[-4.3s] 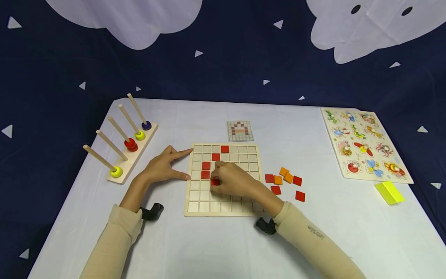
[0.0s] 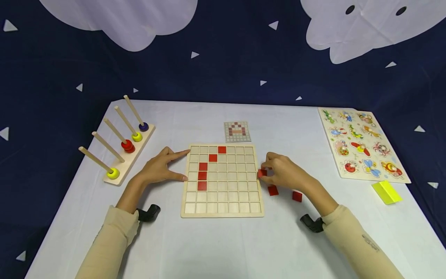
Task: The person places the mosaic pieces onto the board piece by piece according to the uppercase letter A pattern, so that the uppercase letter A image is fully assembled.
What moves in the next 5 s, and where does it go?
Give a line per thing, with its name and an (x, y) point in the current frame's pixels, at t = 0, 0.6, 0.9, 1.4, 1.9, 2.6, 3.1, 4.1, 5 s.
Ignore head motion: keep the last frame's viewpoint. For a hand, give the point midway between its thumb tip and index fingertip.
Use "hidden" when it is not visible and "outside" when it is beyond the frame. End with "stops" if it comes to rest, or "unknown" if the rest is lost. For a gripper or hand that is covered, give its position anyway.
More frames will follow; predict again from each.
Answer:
red square tile: (262, 174) (246, 163) (241, 159) (238, 158) (235, 158) stops
right hand: (261, 176) (246, 165) (241, 162) (238, 161) (235, 161) (231, 161) (233, 160) (267, 190) (275, 195)

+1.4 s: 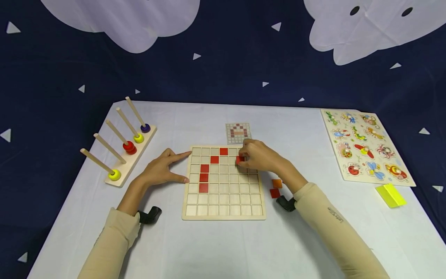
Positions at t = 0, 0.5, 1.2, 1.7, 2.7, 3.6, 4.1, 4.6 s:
red square tile: (275, 193) (275, 193) (275, 193) (275, 193) (275, 193) (276, 194) (274, 191) (263, 182)
right hand: (239, 163) (237, 163) (233, 163) (235, 162) (270, 192) (277, 197) (274, 194) (263, 185)

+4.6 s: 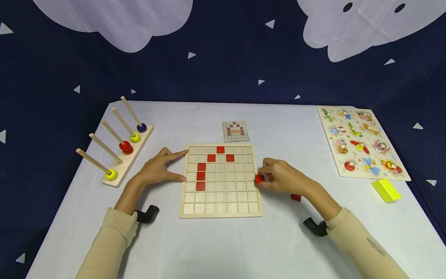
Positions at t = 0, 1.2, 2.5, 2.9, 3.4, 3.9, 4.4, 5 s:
red square tile: (259, 179) (239, 166) stops
red square tile: hidden hidden hidden hidden (293, 178) (293, 179) (294, 180) (284, 176)
right hand: (259, 182) (240, 169) (259, 167) (279, 173) (292, 180) (295, 182) (296, 183) (286, 179)

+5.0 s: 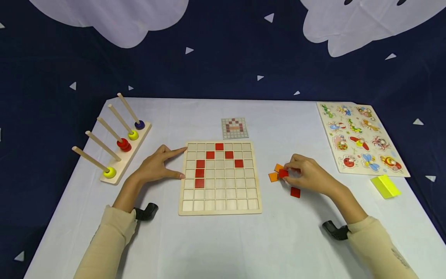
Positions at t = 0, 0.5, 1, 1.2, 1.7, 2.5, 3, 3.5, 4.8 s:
red square tile: (283, 174) (269, 171) (256, 169) (251, 170) (241, 172) stops
right hand: (285, 176) (271, 174) (257, 173) (251, 174) (243, 175) (241, 175) (241, 176) (266, 178) (298, 196)

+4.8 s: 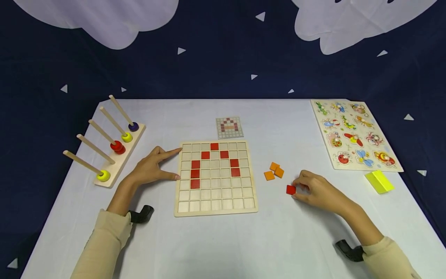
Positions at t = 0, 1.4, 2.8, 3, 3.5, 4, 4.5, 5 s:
red square tile: (291, 190) (255, 183) (235, 182) stops
right hand: (294, 194) (258, 186) (238, 184) (238, 185) (239, 184) (263, 180) (279, 177) (279, 176)

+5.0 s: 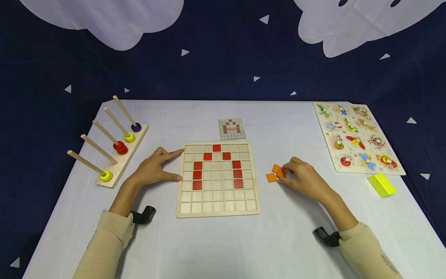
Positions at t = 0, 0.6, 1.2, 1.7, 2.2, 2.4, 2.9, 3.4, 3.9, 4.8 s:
orange square tile: (282, 174) (282, 173) (273, 173) (258, 172) (243, 172) (238, 172) (226, 173) (213, 173) (208, 174) (206, 174)
right hand: (281, 178) (282, 177) (275, 176) (258, 174) (243, 173) (238, 174) (227, 174) (214, 175) (208, 177) (206, 177)

